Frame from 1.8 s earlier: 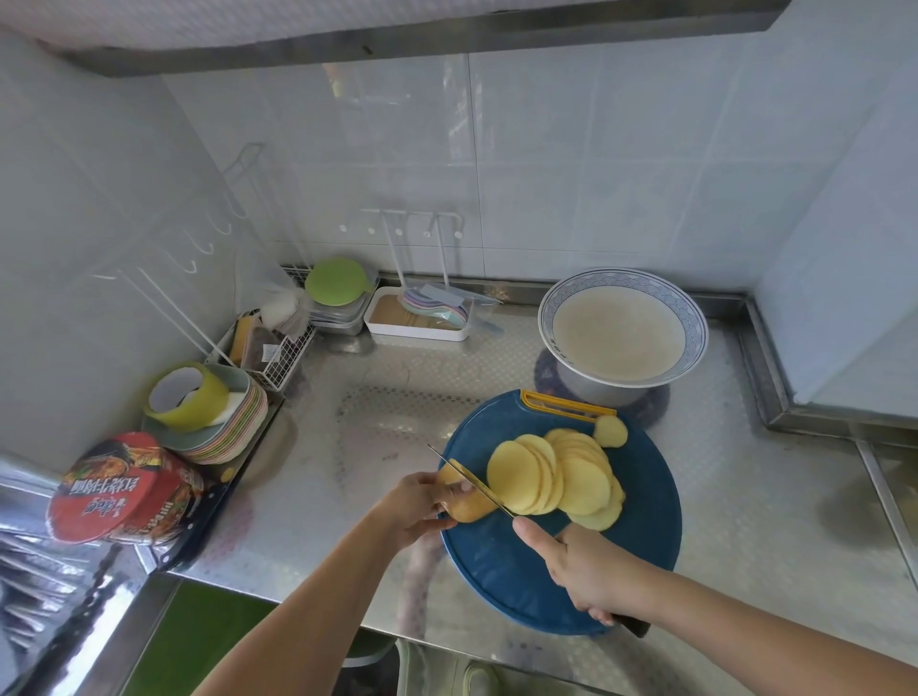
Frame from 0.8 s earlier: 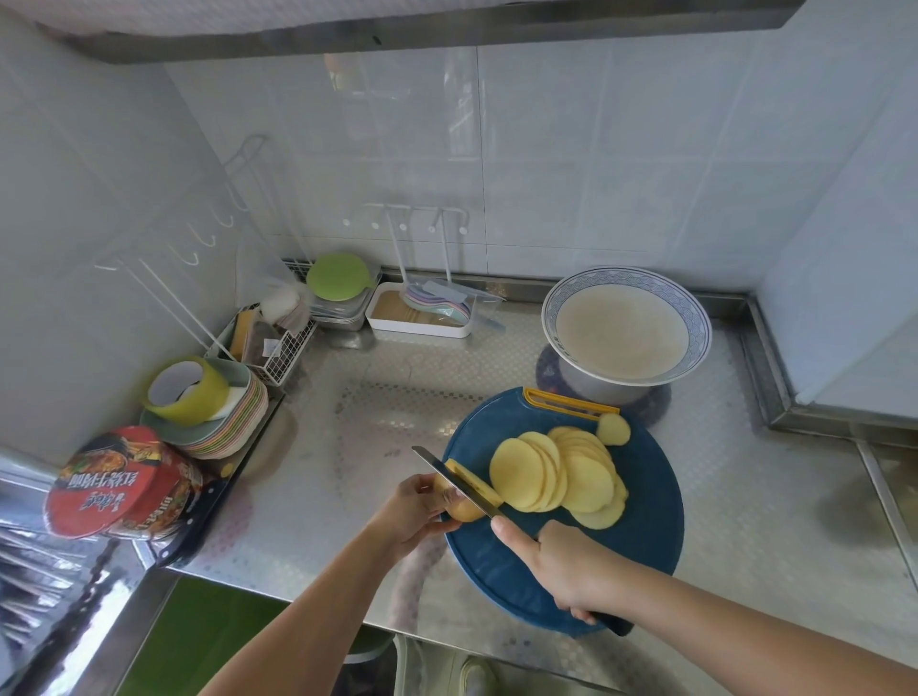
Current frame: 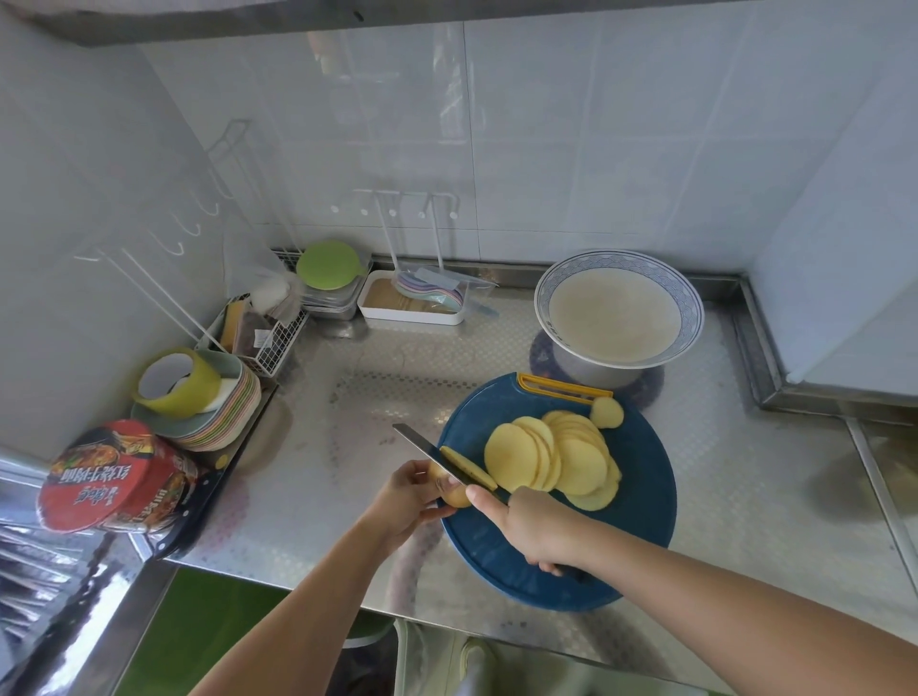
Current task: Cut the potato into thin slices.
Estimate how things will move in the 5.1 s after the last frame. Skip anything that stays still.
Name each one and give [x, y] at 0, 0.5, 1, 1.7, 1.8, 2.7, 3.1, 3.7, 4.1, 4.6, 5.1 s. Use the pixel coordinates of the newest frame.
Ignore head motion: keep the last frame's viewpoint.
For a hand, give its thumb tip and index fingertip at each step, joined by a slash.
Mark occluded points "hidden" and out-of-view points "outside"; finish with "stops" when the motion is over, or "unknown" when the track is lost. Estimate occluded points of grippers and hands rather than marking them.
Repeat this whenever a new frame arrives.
black kitchen knife: [469, 482] [510, 513] [478, 479] [504, 502] [502, 500] [487, 488] [487, 485] [485, 483] [490, 487] [507, 502] [505, 505]
left hand: [454, 484]/[446, 473] [459, 484]/[447, 469] [466, 478]/[446, 462] [466, 478]/[447, 464] [466, 479]/[447, 464] [464, 476]/[447, 462] [468, 478]/[448, 462] [466, 467]/[448, 457] [467, 468]/[452, 455] [467, 462]/[451, 457] [465, 473]/[461, 460]
right hand: [464, 485]/[516, 546] [513, 519]/[565, 570] [475, 477]/[522, 533] [501, 500]/[556, 556] [498, 500]/[552, 555] [488, 486]/[534, 540] [486, 482]/[529, 534] [486, 480]/[524, 536] [491, 483]/[524, 538] [515, 510]/[545, 559] [509, 510]/[542, 561]

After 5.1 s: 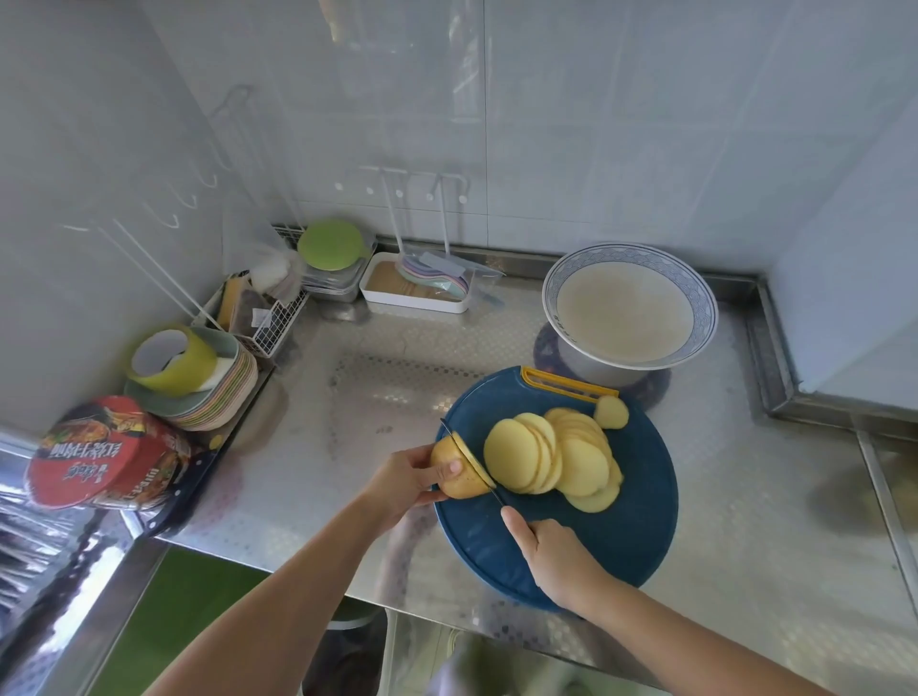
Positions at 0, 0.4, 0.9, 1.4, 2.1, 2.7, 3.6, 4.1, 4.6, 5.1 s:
black kitchen knife: [501, 502] [492, 490] [546, 514] [561, 524] [551, 511] [533, 514] [521, 516] [505, 501] [480, 474] [493, 508]
peeled potato chunk: [460, 469] [460, 473] [460, 470] [484, 498] [465, 479] stops
left hand: [461, 468]/[457, 452] [471, 476]/[458, 449] [460, 464]/[449, 444] [501, 498]/[525, 453] [487, 472]/[437, 459] [478, 472]/[457, 455] [471, 475]/[453, 472] [464, 473]/[454, 473] [465, 470]/[460, 475] [460, 484]/[451, 475]
right hand: [504, 508]/[535, 560] [499, 493]/[515, 543] [560, 492]/[583, 559] [564, 494]/[594, 564] [558, 501]/[591, 567] [537, 506]/[580, 568] [526, 521]/[582, 572] [507, 502]/[559, 563] [480, 472]/[523, 532] [498, 514]/[544, 566]

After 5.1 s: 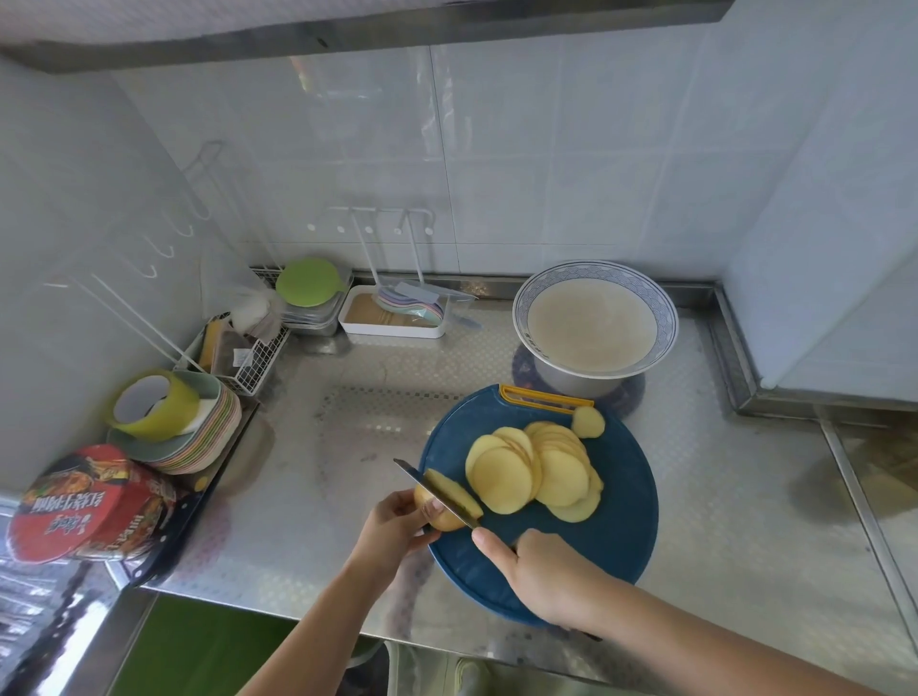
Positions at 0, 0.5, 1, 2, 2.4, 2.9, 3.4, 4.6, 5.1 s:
black kitchen knife: [473, 525] [460, 516] [468, 525] [465, 512] [469, 507] [464, 503] [507, 526] [513, 534] [504, 529]
left hand: [442, 505]/[435, 497] [443, 505]/[431, 494] [440, 492]/[429, 474] [442, 490]/[432, 474] [446, 493]/[437, 469] [444, 510]/[432, 479] [438, 497]/[424, 479] [479, 512]/[486, 454] [455, 488]/[424, 476]
right hand: [478, 531]/[526, 579] [463, 523]/[500, 574] [467, 529]/[499, 583] [462, 506]/[489, 558] [466, 504]/[493, 559] [464, 498]/[491, 555] [514, 503]/[535, 575] [515, 531]/[549, 581] [510, 529]/[545, 584]

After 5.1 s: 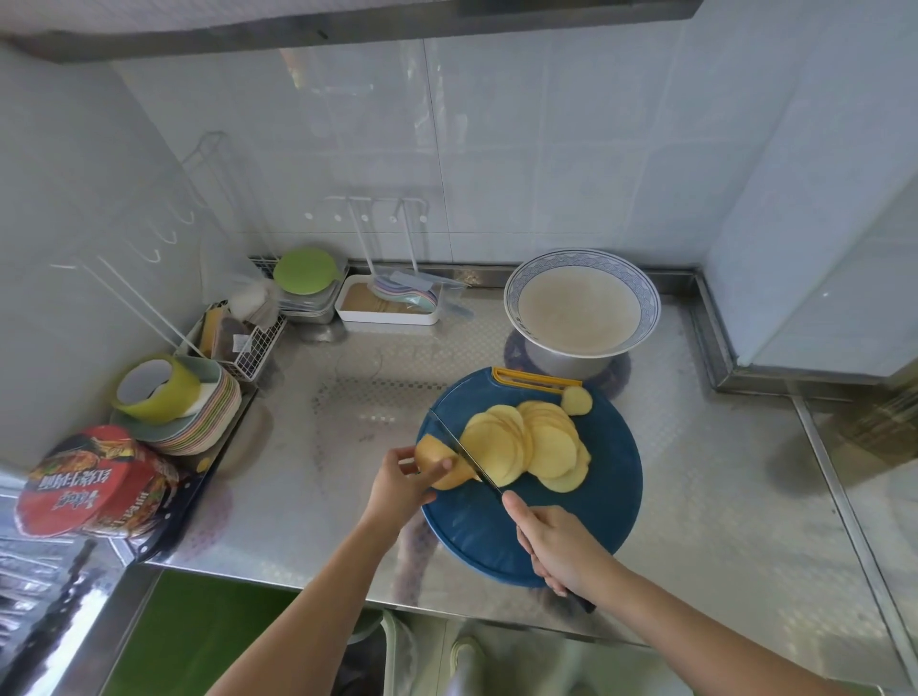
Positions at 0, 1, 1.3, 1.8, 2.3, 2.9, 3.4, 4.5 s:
black kitchen knife: [498, 494] [475, 504] [474, 502] [463, 504] [456, 497] [469, 504] [465, 500] [451, 477]
left hand: [451, 461]/[421, 451] [426, 482]/[419, 471] [425, 479]/[421, 467] [430, 481]/[424, 474] [428, 483]/[423, 475] [423, 483]/[420, 468] [433, 481]/[422, 467] [435, 470]/[426, 453]
right hand: [504, 493]/[536, 542] [469, 508]/[506, 556] [467, 507]/[506, 551] [458, 514]/[504, 551] [449, 503]/[496, 534] [464, 512]/[502, 557] [462, 510]/[498, 560] [452, 481]/[475, 524]

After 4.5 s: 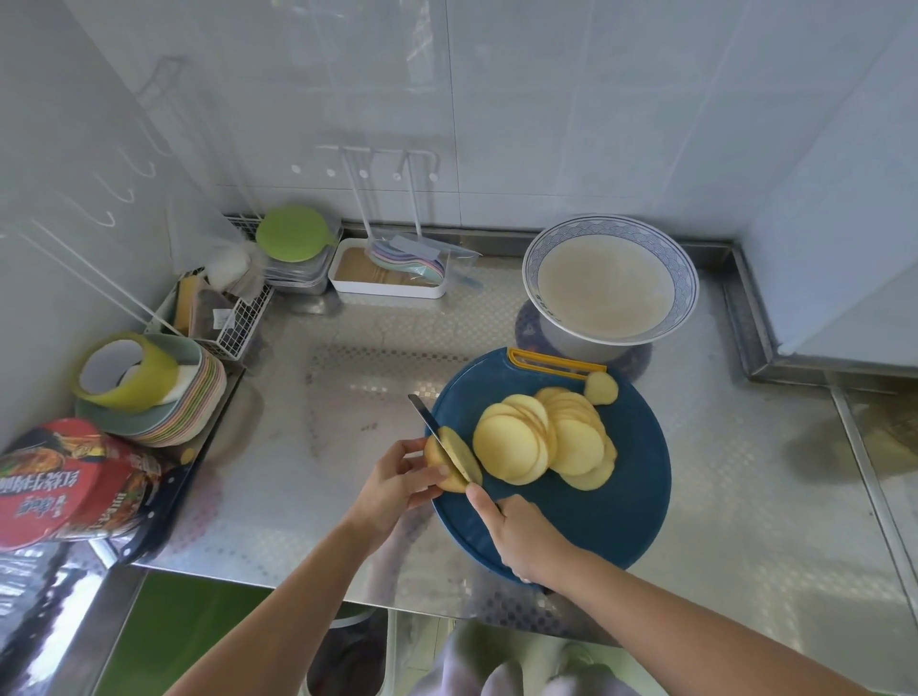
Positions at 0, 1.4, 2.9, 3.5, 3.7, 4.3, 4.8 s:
black kitchen knife: [468, 481] [495, 509] [475, 519] [464, 506] [463, 503] [483, 502] [472, 492]
left hand: [449, 470]/[437, 448] [446, 474]/[428, 459] [426, 505]/[428, 499] [443, 493]/[431, 483] [448, 492]/[430, 478] [446, 487]/[434, 470] [449, 482]/[434, 468]
right hand: [469, 485]/[495, 533] [503, 515]/[558, 563] [470, 532]/[524, 579] [460, 517]/[509, 560] [460, 515]/[507, 560] [487, 511]/[540, 554] [474, 497]/[518, 547]

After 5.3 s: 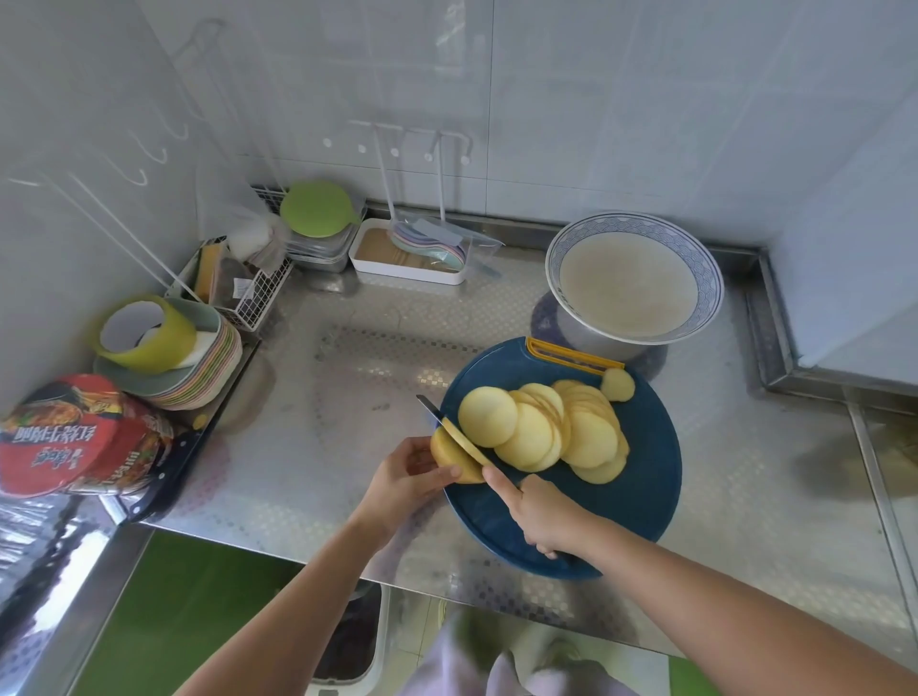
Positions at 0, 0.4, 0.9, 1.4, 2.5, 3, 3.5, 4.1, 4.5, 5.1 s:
black kitchen knife: [483, 468] [510, 464] [515, 462] [507, 468] [498, 477] [493, 477] [481, 474] [480, 480] [512, 459] [537, 464]
peeled potato chunk: [456, 456] [452, 460] [458, 453] [463, 442] [460, 447] [459, 448] [457, 449] [467, 447] [481, 441] [492, 439]
left hand: [462, 473]/[446, 449] [444, 486]/[439, 462] [462, 452]/[440, 437] [467, 444]/[443, 436] [464, 447]/[441, 442] [461, 448]/[437, 444] [460, 452]/[440, 447] [457, 462]/[439, 460] [488, 440]/[448, 447] [505, 436]/[455, 434]
right hand: [485, 466]/[518, 519] [518, 443]/[544, 507] [520, 440]/[550, 510] [513, 464]/[555, 525] [501, 484]/[555, 539] [496, 480]/[547, 549] [484, 477]/[531, 544] [484, 486]/[525, 544] [512, 452]/[554, 520] [537, 447]/[566, 522]

